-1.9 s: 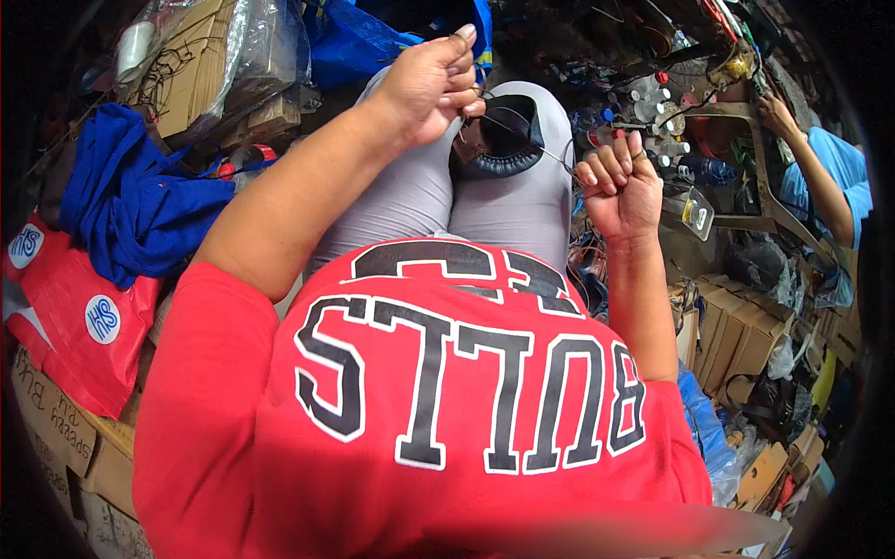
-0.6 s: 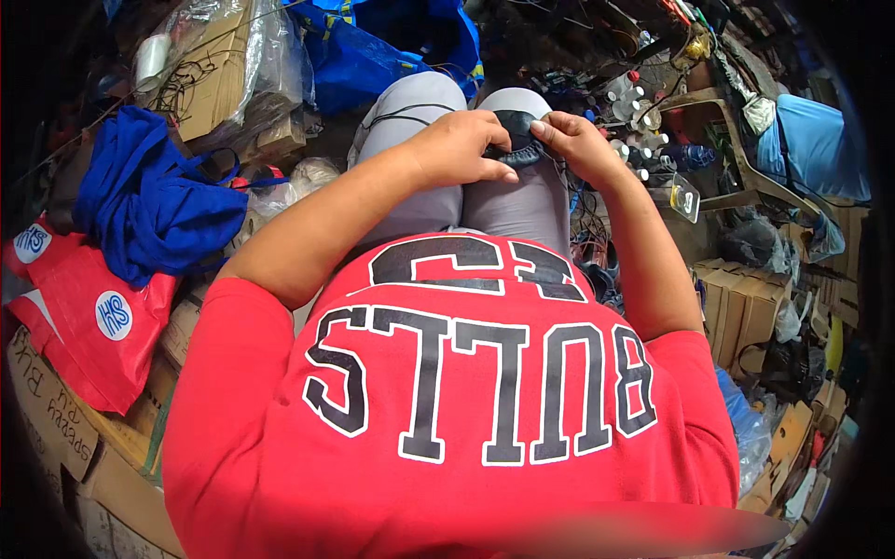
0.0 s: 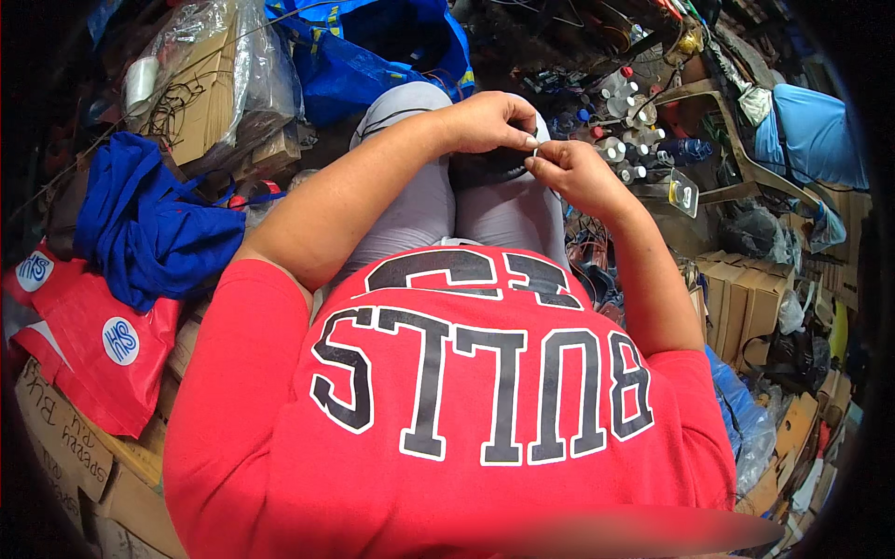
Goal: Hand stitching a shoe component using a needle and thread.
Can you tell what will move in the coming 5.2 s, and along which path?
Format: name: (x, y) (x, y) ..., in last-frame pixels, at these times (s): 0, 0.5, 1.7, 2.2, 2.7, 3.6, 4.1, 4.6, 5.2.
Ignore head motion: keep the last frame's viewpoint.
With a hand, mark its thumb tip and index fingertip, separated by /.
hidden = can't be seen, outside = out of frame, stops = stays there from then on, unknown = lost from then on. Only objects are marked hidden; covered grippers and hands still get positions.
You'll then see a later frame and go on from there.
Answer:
black stitching thread: (396, 115) (547, 174) (532, 166) (539, 168) (547, 170) (516, 142) (376, 116) (536, 165) (537, 168)
steel sewing needle: hidden hidden hidden hidden hidden (520, 142) (496, 143) (520, 147) (528, 152)
left hand: (532, 148)/(524, 138) (537, 147)/(522, 143) (506, 145)/(528, 143) (518, 141)/(532, 140) (528, 150)/(536, 147) (500, 117)/(517, 109) (474, 143)/(481, 138) (490, 139)/(506, 138) (504, 149)/(519, 145)
right hand: (530, 166)/(535, 175) (571, 222)/(595, 234) (555, 162)/(546, 153) (554, 163)/(543, 151) (563, 174)/(545, 158) (551, 170)/(539, 155) (552, 181)/(537, 157) (574, 172)/(543, 155) (559, 171)/(540, 155)

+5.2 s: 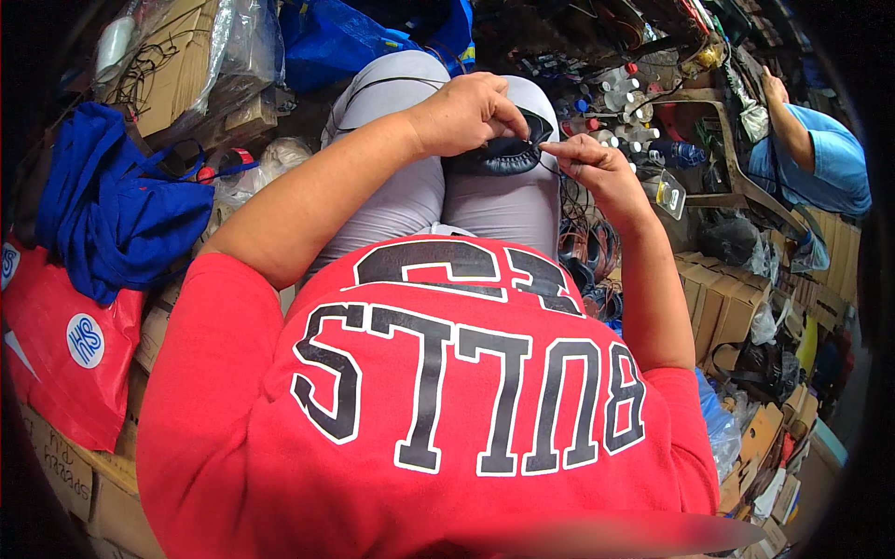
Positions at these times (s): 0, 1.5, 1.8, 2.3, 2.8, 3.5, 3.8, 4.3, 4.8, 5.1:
black leather shoe upper: (503, 147) (510, 142) (515, 146) (497, 138) (491, 134) (491, 134) (499, 132) (492, 131) (491, 139) (495, 140)
black stitching thread: (545, 165) (545, 157) (555, 167) (542, 157) (551, 131) (526, 148) (531, 155) (551, 138) (545, 135) (548, 145)
steel sewing needle: (531, 143) (561, 151) (587, 123) hidden hidden hidden hidden hidden hidden hidden
left hand: (506, 136)/(523, 134) (503, 127)/(508, 124) (518, 136)/(518, 130) (477, 128)/(482, 127) (523, 64)/(529, 85) (141, 81)/(140, 65) (474, 131)/(481, 113) (296, 90)/(301, 103) (528, 131)/(525, 111) (532, 132)/(523, 123)
right hand: (560, 166)/(543, 147) (562, 169)/(564, 169) (597, 119)/(602, 118) (558, 147)/(551, 145) (648, 73)/(621, 60) (695, 248)/(701, 227) (553, 158)/(540, 150) (627, 162)/(616, 162) (564, 142)/(560, 132) (556, 143)/(553, 136)

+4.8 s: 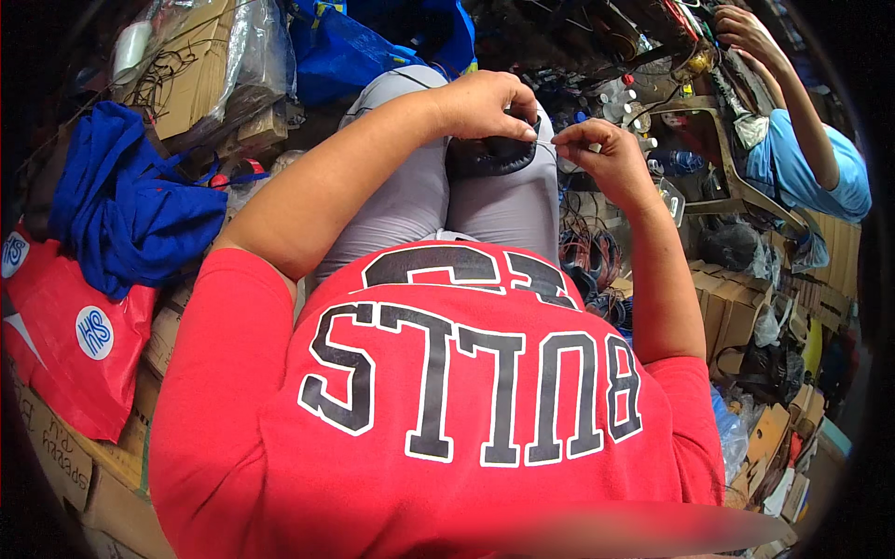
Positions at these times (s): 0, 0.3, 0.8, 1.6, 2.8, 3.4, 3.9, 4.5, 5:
black stitching thread: (545, 145) (548, 155) (527, 159) (546, 144) (543, 147) (534, 152) (534, 149) (536, 131) (529, 143)
left hand: (529, 141)/(527, 123) (533, 142)/(524, 134) (534, 143)/(527, 136) (426, 119)/(418, 115) (531, 146)/(533, 137) (517, 148)/(538, 142) (517, 149)/(540, 148) (526, 141)/(541, 129) (517, 148)/(528, 135)
right hand: (564, 152)/(559, 142) (556, 152)/(553, 146) (543, 164)/(535, 160) (591, 141)/(588, 143) (559, 150)/(550, 142) (551, 168)/(545, 153) (556, 161)/(542, 152) (551, 148)/(540, 145) (541, 146)/(540, 142)

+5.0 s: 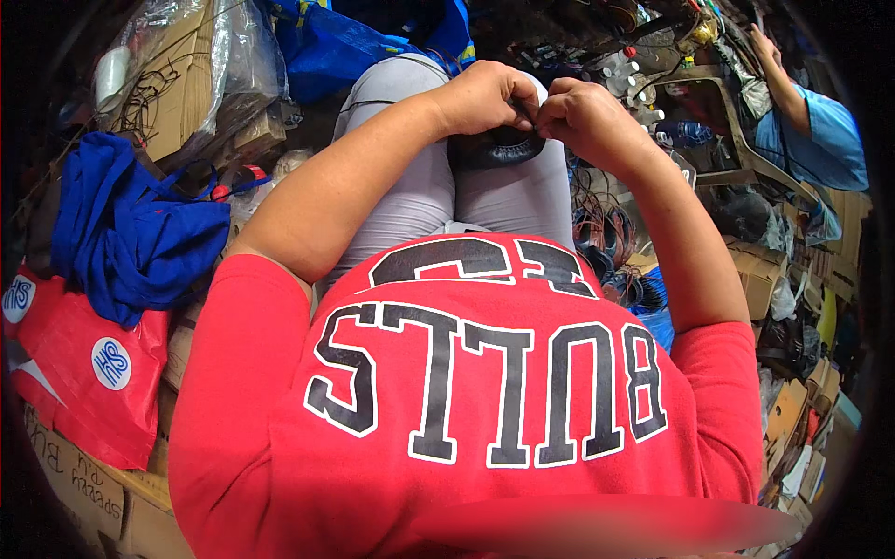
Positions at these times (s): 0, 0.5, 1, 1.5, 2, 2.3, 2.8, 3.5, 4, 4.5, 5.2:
black leather shoe upper: (498, 144) (511, 131) (511, 131) (511, 131) (511, 131) (520, 129) (530, 146) (504, 151) (504, 143) (501, 143) (503, 150)
black stitching thread: (536, 126) (519, 126) (569, 160) (552, 141) (563, 138) (402, 89) (402, 89) (402, 89) (565, 160) (557, 155) (557, 162)
left hand: (524, 132)/(534, 117) (443, 149)/(454, 127) (499, 36)/(501, 80) (504, 41)/(483, 79) (314, 75)/(316, 36) (502, 172)/(504, 140) (514, 188)/(512, 162) (542, 136)/(535, 124) (534, 125)/(533, 119) (536, 124)/(542, 117) (532, 131)/(548, 125)
right hand: (548, 128)/(548, 124) (547, 154)/(549, 137) (602, 98)/(604, 130) (606, 103)/(606, 141) (625, 144)/(626, 116) (526, 112)/(538, 107) (552, 134)/(559, 153) (539, 155)/(552, 173) (608, 180)/(603, 165) (573, 154)/(563, 138) (569, 152)/(557, 137)

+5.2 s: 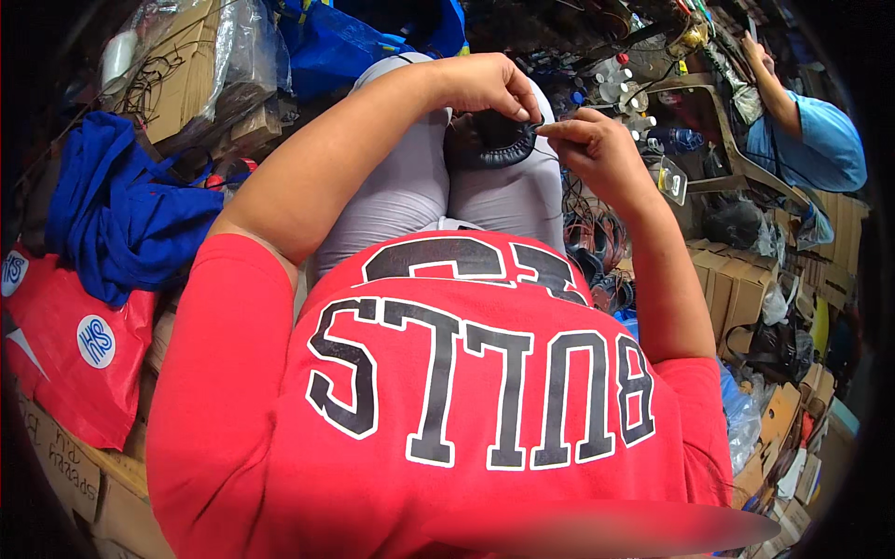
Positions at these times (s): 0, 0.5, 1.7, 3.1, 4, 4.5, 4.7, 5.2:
black leather shoe upper: (492, 140) (494, 134) (500, 129) stops
black stitching thread: (545, 152) (546, 146) (545, 135) (525, 127) (384, 76) (546, 142) stops
left hand: (522, 122)/(537, 118) (519, 125)/(537, 119) (482, 124)/(493, 106) (326, 59)/(357, 44) (472, 126)/(483, 120) (482, 116)/(499, 111) stops
right hand: (558, 143)/(546, 128) (553, 144)/(540, 130) (548, 150)/(544, 138) (552, 127)/(549, 106) (559, 157)/(536, 131) stops

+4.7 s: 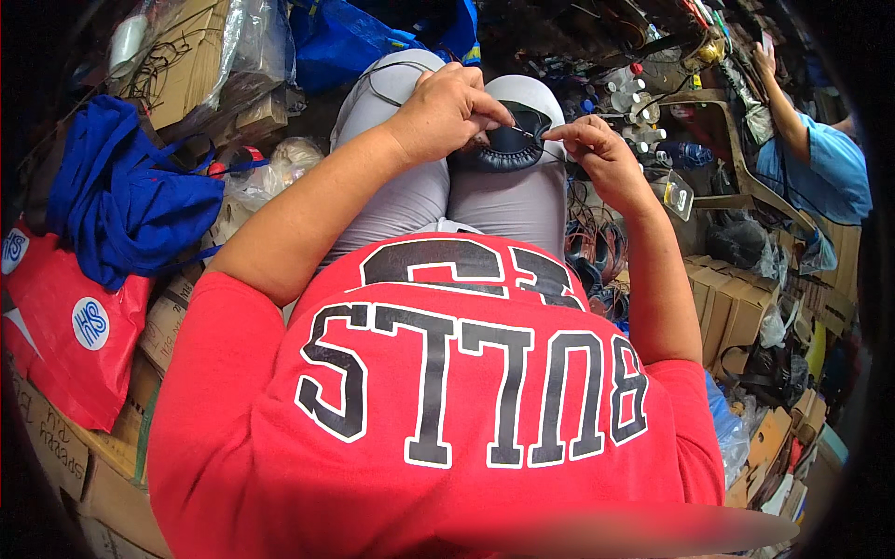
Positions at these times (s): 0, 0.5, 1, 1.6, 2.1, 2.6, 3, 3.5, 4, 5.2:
black stitching thread: (551, 154) (552, 155) (551, 154) (550, 153) (403, 86) (552, 152) (555, 154) (554, 154) (548, 154) (550, 138)
steel sewing needle: (522, 131) (522, 133) (524, 132) (532, 130) (539, 128) (548, 143) (559, 159) (585, 120) hidden hidden
left hand: (488, 125)/(506, 120) (488, 127)/(506, 122) (485, 130)/(507, 122) (502, 123)/(520, 118) (514, 134)/(520, 124) (501, 126)/(497, 124) (517, 130)/(523, 126) (520, 130)/(523, 124) (486, 134)/(492, 128) unknown
right hand: (573, 151)/(546, 138) (571, 150)/(547, 139) (569, 153)/(546, 138) (560, 152)/(543, 137) (550, 151)/(540, 129) (553, 144)/(558, 143) (571, 170)/(571, 170) (594, 120)/(597, 114) (560, 141)/(554, 139) (737, 276)/(742, 272)

